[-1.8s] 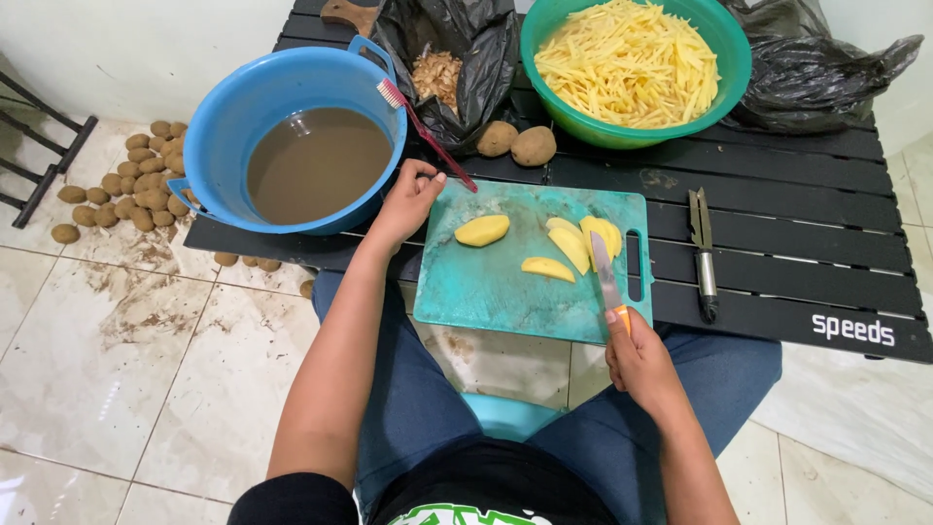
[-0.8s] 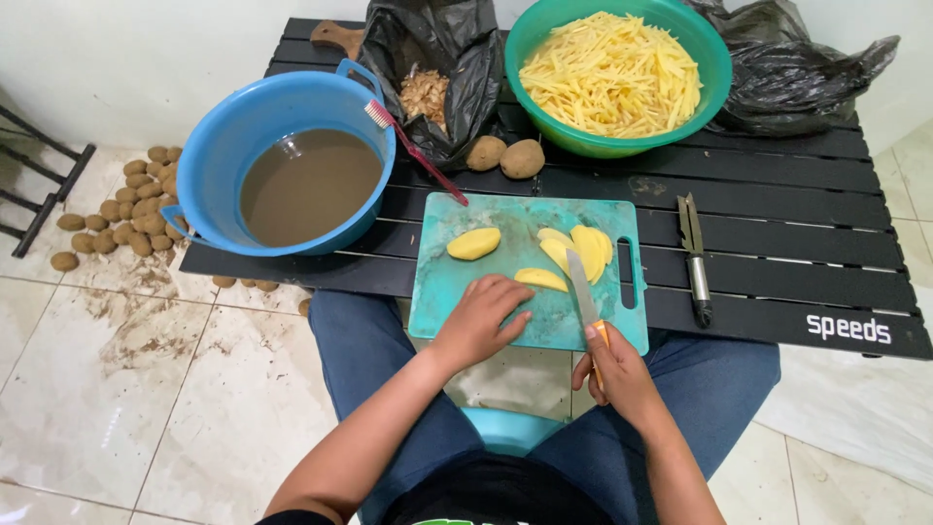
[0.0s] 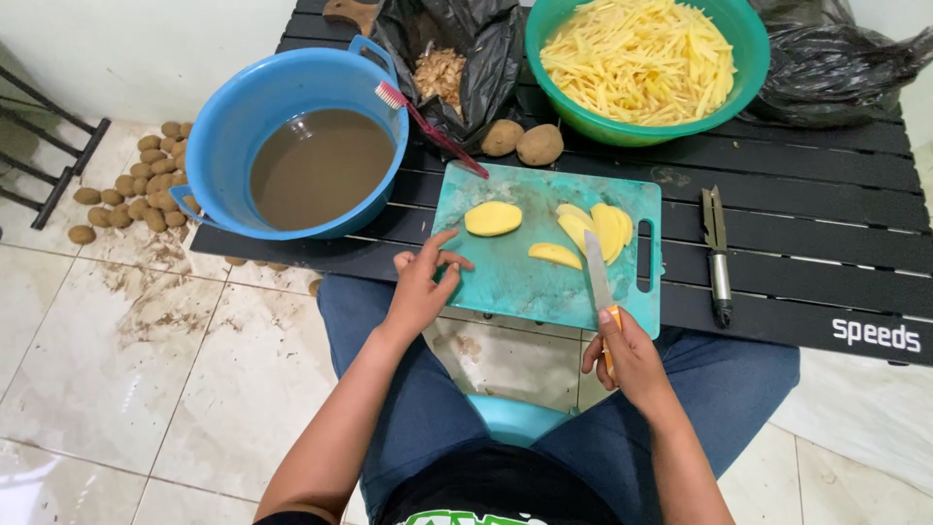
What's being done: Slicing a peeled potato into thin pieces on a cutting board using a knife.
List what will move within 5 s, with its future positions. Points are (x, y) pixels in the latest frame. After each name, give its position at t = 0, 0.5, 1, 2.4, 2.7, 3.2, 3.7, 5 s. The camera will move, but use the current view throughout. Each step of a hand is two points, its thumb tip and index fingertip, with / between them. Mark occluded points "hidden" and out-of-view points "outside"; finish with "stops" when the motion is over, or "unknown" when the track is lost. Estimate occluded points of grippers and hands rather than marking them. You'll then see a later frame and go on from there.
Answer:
orange-handled knife: (602, 292) (601, 293) (598, 292) (628, 292) (630, 287) (626, 285) (621, 284) (584, 261)
potato slice: (555, 255) (555, 255) (555, 255) hidden (563, 227) (551, 239) (541, 250) (563, 255)
left hand: (454, 271)/(456, 233) (453, 251)/(442, 241) (421, 270)/(417, 245) (565, 251)/(566, 241) (559, 237)/(572, 212) (548, 265)/(546, 257) (532, 262)/(537, 252) (560, 250)/(555, 257)
right hand: (605, 316)/(589, 324) (605, 317)/(590, 329) (602, 318)/(587, 330) (630, 316)/(611, 329) (631, 311)/(614, 330) (625, 309)/(613, 331) (620, 308)/(611, 332) (595, 289)/(594, 277)

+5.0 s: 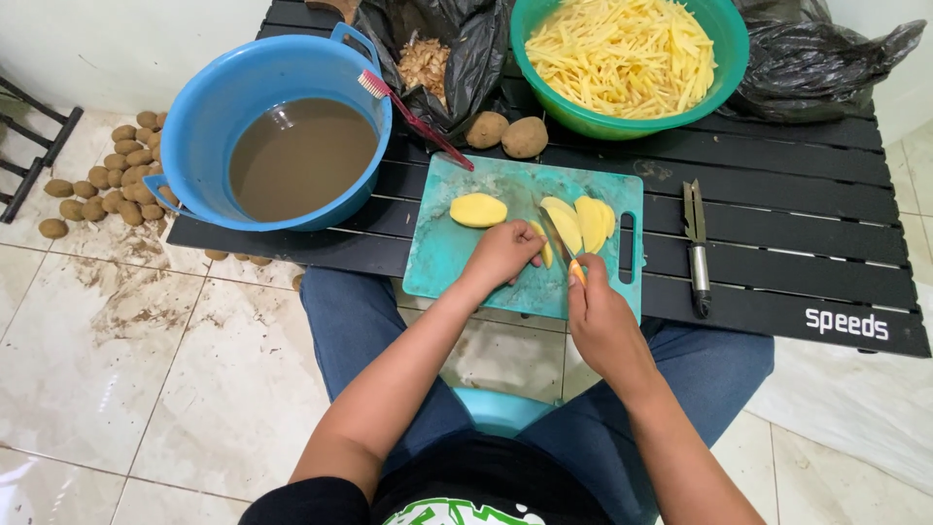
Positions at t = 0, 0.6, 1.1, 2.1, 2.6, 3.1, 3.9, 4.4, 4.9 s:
orange-handled knife: (566, 252) (561, 256) (559, 256) (560, 268) (562, 289) (581, 327) (581, 268) (617, 287) (603, 262)
potato slice: (544, 245) (546, 245) (545, 245) (546, 250) (547, 254) (545, 252) (534, 250) (529, 244) (532, 229)
left hand: (543, 242)/(538, 249) (545, 240)/(541, 245) (545, 240)/(542, 244) (547, 249)/(543, 257) (548, 254)/(542, 262) (545, 256)/(527, 264) (527, 255)/(521, 255) (517, 253)/(515, 252) (522, 235)/(519, 234)
right hand: (577, 280)/(576, 268) (569, 282)/(570, 285) (560, 281)/(569, 294) (560, 291)/(567, 304) (563, 312)/(568, 326) (583, 352)/(590, 374) (579, 291)/(585, 308) (605, 326)/(613, 326) (590, 296)/(604, 301)

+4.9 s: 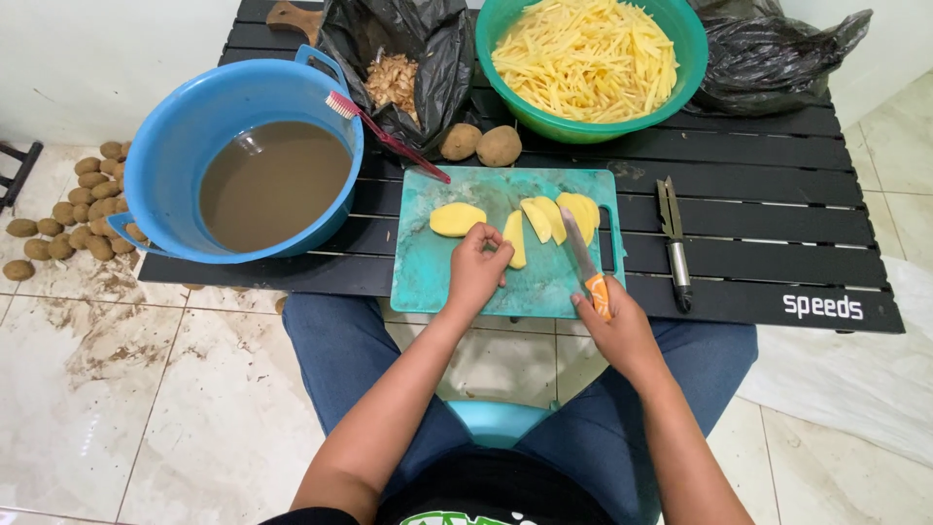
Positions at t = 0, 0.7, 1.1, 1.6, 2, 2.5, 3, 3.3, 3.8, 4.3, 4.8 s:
orange-handled knife: (588, 267) (560, 291) (583, 291) (616, 314) (628, 368) (576, 290) (523, 228) (523, 241) (567, 289) (527, 239) (558, 292)
potato slice: (515, 239) (513, 261) (508, 253) (513, 252) stops
left hand: (505, 246)/(502, 245) (514, 290)/(514, 262) (512, 281)/(503, 257) (521, 275)/(508, 259) (518, 275)/(509, 257) (520, 278)/(512, 253) stops
right hand: (577, 301)/(592, 305) (567, 316)/(570, 319) (587, 320)/(590, 319) (625, 325)/(615, 343) (639, 375)/(634, 403) (584, 311)/(586, 317) (538, 242)/(533, 238) (540, 255)/(527, 247) (586, 303)/(573, 289) (542, 251)/(531, 241) (574, 310)/(562, 296)

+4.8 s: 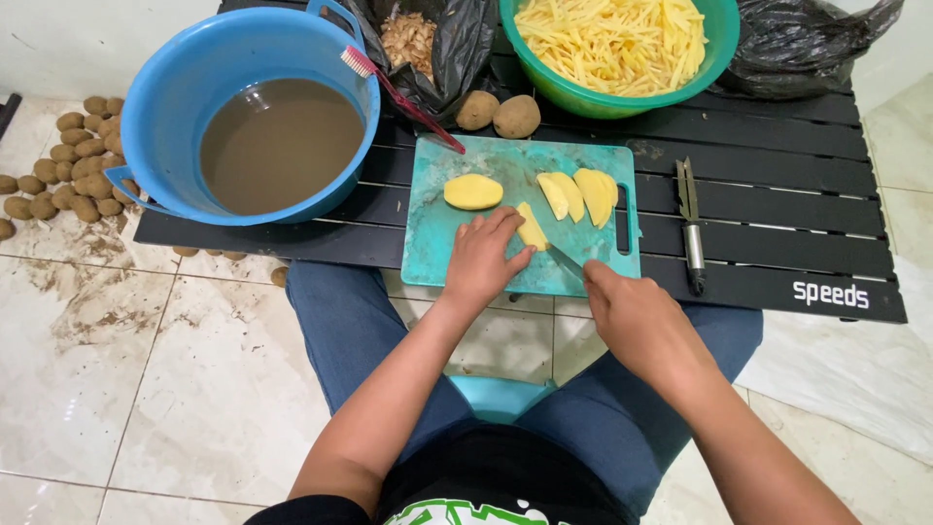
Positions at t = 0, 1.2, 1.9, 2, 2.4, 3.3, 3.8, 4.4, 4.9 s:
orange-handled knife: (577, 270) (566, 254) (543, 213) (542, 216) (563, 256) (541, 221) (573, 268) (541, 228) (554, 253)
right hand: (594, 289)/(580, 274) (586, 275)/(569, 255) (561, 225)/(547, 213) (560, 230)/(546, 219) (588, 277)/(567, 259) (555, 235)/(543, 221) (598, 289)/(580, 274) (559, 246)/(546, 231) (572, 276)/(556, 262)

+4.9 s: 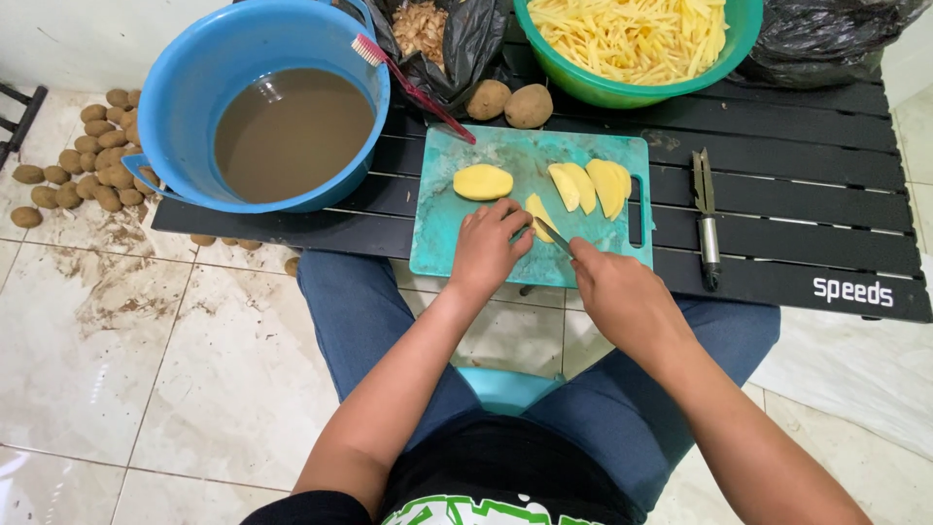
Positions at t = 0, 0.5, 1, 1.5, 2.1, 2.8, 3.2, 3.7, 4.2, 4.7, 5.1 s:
orange-handled knife: (563, 244) (584, 252) (554, 228) (580, 266) (610, 242) (588, 242) (601, 229) stops
potato slice: (539, 217) (540, 217) (542, 219) (543, 217) (540, 218) (530, 213) (581, 71) hidden hidden hidden hidden
left hand: (531, 233)/(528, 226) (530, 234)/(528, 231) (530, 231)/(528, 228) (531, 232)/(526, 230) (528, 232)/(525, 231) (555, 202)/(548, 194) (610, 40)/(610, 56) (665, 48)/(674, 25) (733, 9)/outside (615, 31)/outside (633, 76)/outside
right hand: (580, 267)/(564, 253) (606, 272)/(598, 262) (574, 251)/(561, 244) (603, 293)/(587, 271) (626, 242)/(617, 234) (604, 243)/(592, 231) (618, 236)/(608, 221) (608, 233)/(590, 231) (608, 236)/(592, 231) stops

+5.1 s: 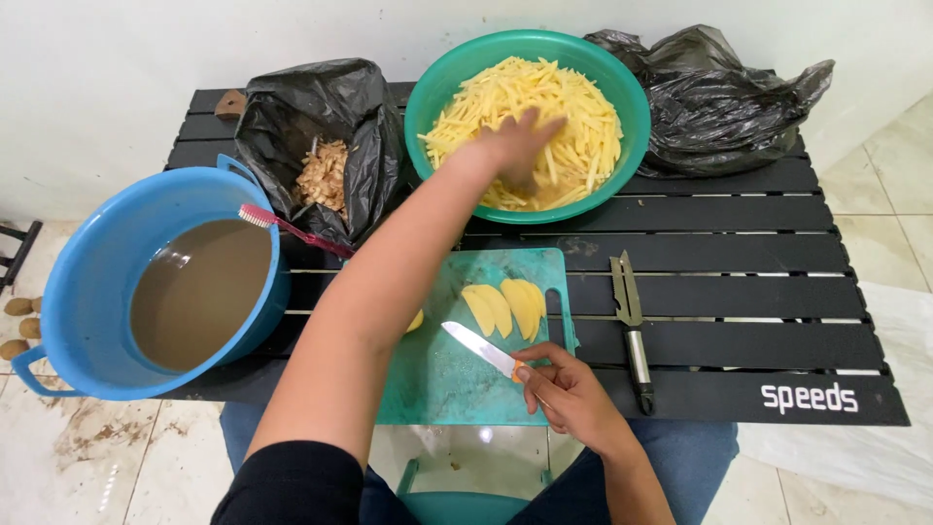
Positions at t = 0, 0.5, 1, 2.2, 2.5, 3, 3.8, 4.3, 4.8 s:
orange-handled knife: (504, 363) (509, 363) (509, 364) (555, 336) (550, 343) (506, 354) (473, 349) (457, 340) (462, 368)
potato slice: (478, 309) (478, 309) (478, 309) (478, 309) (489, 307) (443, 321) (453, 346) (463, 341) (465, 340)
left hand: (528, 197)/(568, 115) (541, 181)/(572, 159) (536, 176)/(567, 161) (492, 270)/(482, 265) (499, 321)/(477, 285) (449, 330)/(443, 305) (461, 371)/(454, 343) (469, 362)/(460, 336) (469, 358)/(460, 340)
right hand: (520, 371)/(508, 364) (518, 367)/(509, 363) (520, 369)/(507, 361) (566, 351)/(566, 336) (559, 354)/(559, 339) (512, 372)/(509, 351) (483, 370)/(477, 345) (470, 367)/(464, 348) (474, 400)/(472, 378)

